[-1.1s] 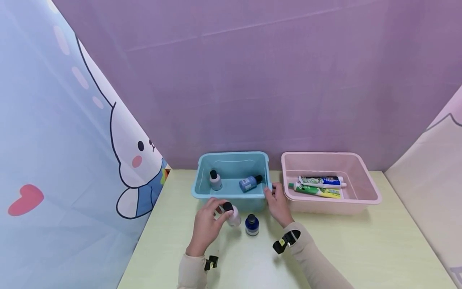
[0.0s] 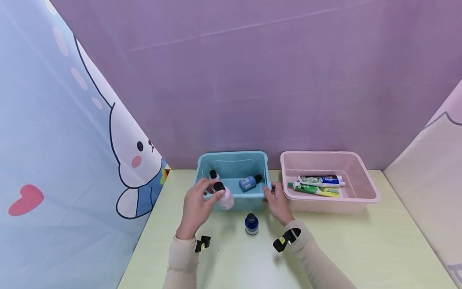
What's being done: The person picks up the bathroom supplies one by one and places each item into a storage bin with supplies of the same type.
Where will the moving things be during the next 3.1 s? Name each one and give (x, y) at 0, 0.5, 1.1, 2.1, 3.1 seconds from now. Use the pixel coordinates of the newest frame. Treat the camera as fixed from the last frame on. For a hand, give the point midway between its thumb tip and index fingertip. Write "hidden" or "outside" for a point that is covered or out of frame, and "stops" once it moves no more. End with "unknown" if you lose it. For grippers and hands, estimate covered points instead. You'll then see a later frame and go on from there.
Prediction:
pale pink bottle with black cap: (224, 196) (220, 188) (221, 180) (223, 178) hidden
left hand: (220, 187) (218, 180) (220, 172) (222, 172) unknown

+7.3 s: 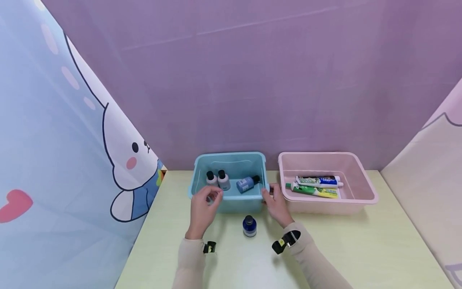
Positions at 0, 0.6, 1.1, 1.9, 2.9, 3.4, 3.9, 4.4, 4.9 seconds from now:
dark blue bottle with black cap: (249, 226) (249, 226) (249, 226) (249, 227) (247, 227) (243, 221) (239, 215) (235, 208) (229, 200)
left hand: (221, 193) (238, 213) (248, 220) (250, 221) (248, 221) (243, 215) (239, 209) (233, 202) (227, 193)

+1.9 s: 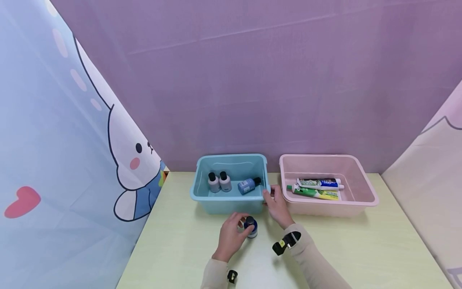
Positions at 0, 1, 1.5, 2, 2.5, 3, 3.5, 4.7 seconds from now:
dark blue bottle with black cap: (250, 227) (249, 227) (244, 222) (241, 215) (236, 208) (231, 200) (226, 188) (222, 180)
left hand: (251, 222) (249, 222) (244, 216) (240, 210) (235, 203) (228, 193) (224, 181) (220, 173)

